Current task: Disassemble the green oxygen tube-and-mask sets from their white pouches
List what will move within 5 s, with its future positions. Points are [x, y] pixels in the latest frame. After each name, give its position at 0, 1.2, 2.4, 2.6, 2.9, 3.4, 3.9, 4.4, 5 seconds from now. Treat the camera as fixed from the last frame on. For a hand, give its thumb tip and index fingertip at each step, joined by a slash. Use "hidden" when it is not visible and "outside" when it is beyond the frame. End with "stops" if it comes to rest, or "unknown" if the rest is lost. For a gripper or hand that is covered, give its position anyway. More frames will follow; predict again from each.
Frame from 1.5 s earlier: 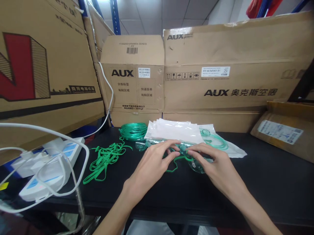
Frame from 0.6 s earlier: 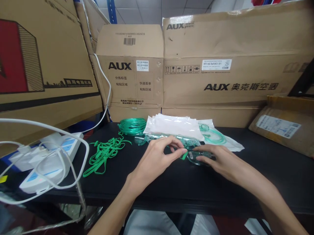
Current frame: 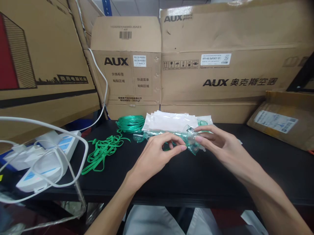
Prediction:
clear green oxygen mask: [192, 140] [190, 141] [185, 142] [185, 142] [187, 146] [188, 149] [188, 151] [192, 148] [198, 151]
green elastic strap: [185, 144] [184, 145] [183, 154] [183, 154] [183, 156] [188, 148] [194, 145] [181, 158] [171, 161]
left hand: [186, 147]/[185, 148] [186, 149]/[185, 150] [189, 148]/[188, 149] [189, 147]/[189, 149] [188, 143]/[188, 153] [184, 146]/[186, 153] [185, 149]/[185, 156] [181, 145]/[183, 150] [156, 150]/[158, 150]
right hand: [195, 139]/[194, 132] [194, 140]/[192, 134] [191, 146]/[187, 145] [191, 146]/[188, 148] [193, 144]/[189, 147] [203, 139]/[198, 144] [221, 130]/[218, 130] [186, 154]/[183, 141] [192, 157]/[187, 143]

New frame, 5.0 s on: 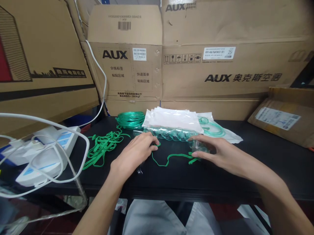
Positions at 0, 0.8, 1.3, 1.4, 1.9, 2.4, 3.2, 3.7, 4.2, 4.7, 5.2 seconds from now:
clear green oxygen mask: [199, 148] [191, 142] [191, 142] [191, 142] [190, 139] [187, 143] [182, 137] [179, 133] [191, 132] [193, 140] [209, 152]
green elastic strap: [172, 157] [176, 150] [177, 151] [177, 151] [178, 142] [174, 148] [178, 139] [176, 140] [187, 131] [175, 134] [174, 150]
left hand: [156, 146]/[158, 146] [177, 133]/[174, 132] [179, 133]/[174, 132] [179, 133]/[174, 132] [180, 133]/[177, 133] [183, 133]/[179, 140] [175, 134]/[177, 136] [166, 126]/[168, 128] [179, 128]/[179, 129] [159, 120]/[163, 129] [154, 137]/[152, 144]
right hand: [193, 153]/[188, 139] [188, 151]/[185, 139] [187, 153]/[185, 141] [187, 153]/[185, 142] [189, 149]/[191, 134] [189, 136]/[187, 135] [190, 137]/[188, 139] [188, 153]/[187, 160] [197, 129]/[190, 129] [187, 143]/[185, 132] [204, 158]/[195, 143]

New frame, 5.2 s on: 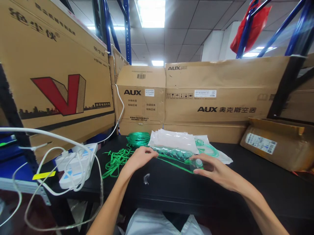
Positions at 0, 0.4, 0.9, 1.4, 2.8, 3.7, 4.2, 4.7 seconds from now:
clear green oxygen mask: [196, 165] [184, 167] [182, 167] [182, 167] [229, 173] [229, 173] [227, 171] [230, 177]
green elastic strap: [174, 164] [166, 168] [165, 166] [166, 166] [215, 170] [215, 170] [209, 167] [212, 172]
coiled green oxygen tube: hidden hidden [143, 139] [138, 131] [183, 182] [180, 179] [180, 180] [179, 184]
left hand: [159, 154]/[158, 160] [147, 142]/[145, 144] [147, 134]/[144, 134] [142, 123]/[139, 122] [175, 168]/[172, 165] [170, 169]/[172, 172] [178, 186]/[177, 186] [182, 173]/[186, 172]
right hand: [196, 171]/[190, 161] [182, 172]/[180, 161] [180, 173]/[178, 161] [179, 172]/[178, 161] [187, 170]/[183, 171] [189, 172]/[188, 175] [217, 159]/[219, 152] [226, 178]/[223, 170]

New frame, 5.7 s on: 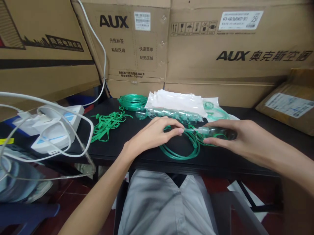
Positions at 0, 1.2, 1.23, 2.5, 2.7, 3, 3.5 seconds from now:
clear green oxygen mask: [218, 134] [205, 130] [205, 130] [202, 136] [206, 136] [203, 140] [202, 139]
green elastic strap: [205, 140] [204, 132] [204, 132] [204, 143] [208, 143] [204, 149] [203, 146]
coiled green oxygen tube: [180, 144] [178, 145] [178, 145] [175, 144] [176, 140] stops
left hand: [184, 130]/[186, 132] [188, 128]/[180, 141] [188, 128]/[180, 141] [187, 129]/[186, 137] [189, 131]/[191, 132] [185, 129]/[187, 131] [183, 127]/[186, 132]
right hand: [204, 140]/[204, 128] [197, 136]/[192, 122] [197, 135]/[192, 122] [193, 135]/[195, 140] [198, 137]/[202, 142] [194, 139]/[201, 144] [193, 136]/[204, 144]

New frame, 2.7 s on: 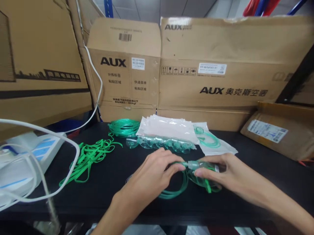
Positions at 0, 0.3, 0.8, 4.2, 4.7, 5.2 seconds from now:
clear green oxygen mask: [204, 174] [201, 179] [200, 178] [200, 179] [198, 177] [197, 189]
green elastic strap: [208, 184] [204, 192] [202, 190] [194, 176] [193, 172] [193, 182]
left hand: [185, 169]/[188, 169] [180, 166]/[183, 167] [178, 163]/[182, 169] [183, 174]/[185, 174] [183, 176]/[183, 175] [180, 183]/[179, 180]

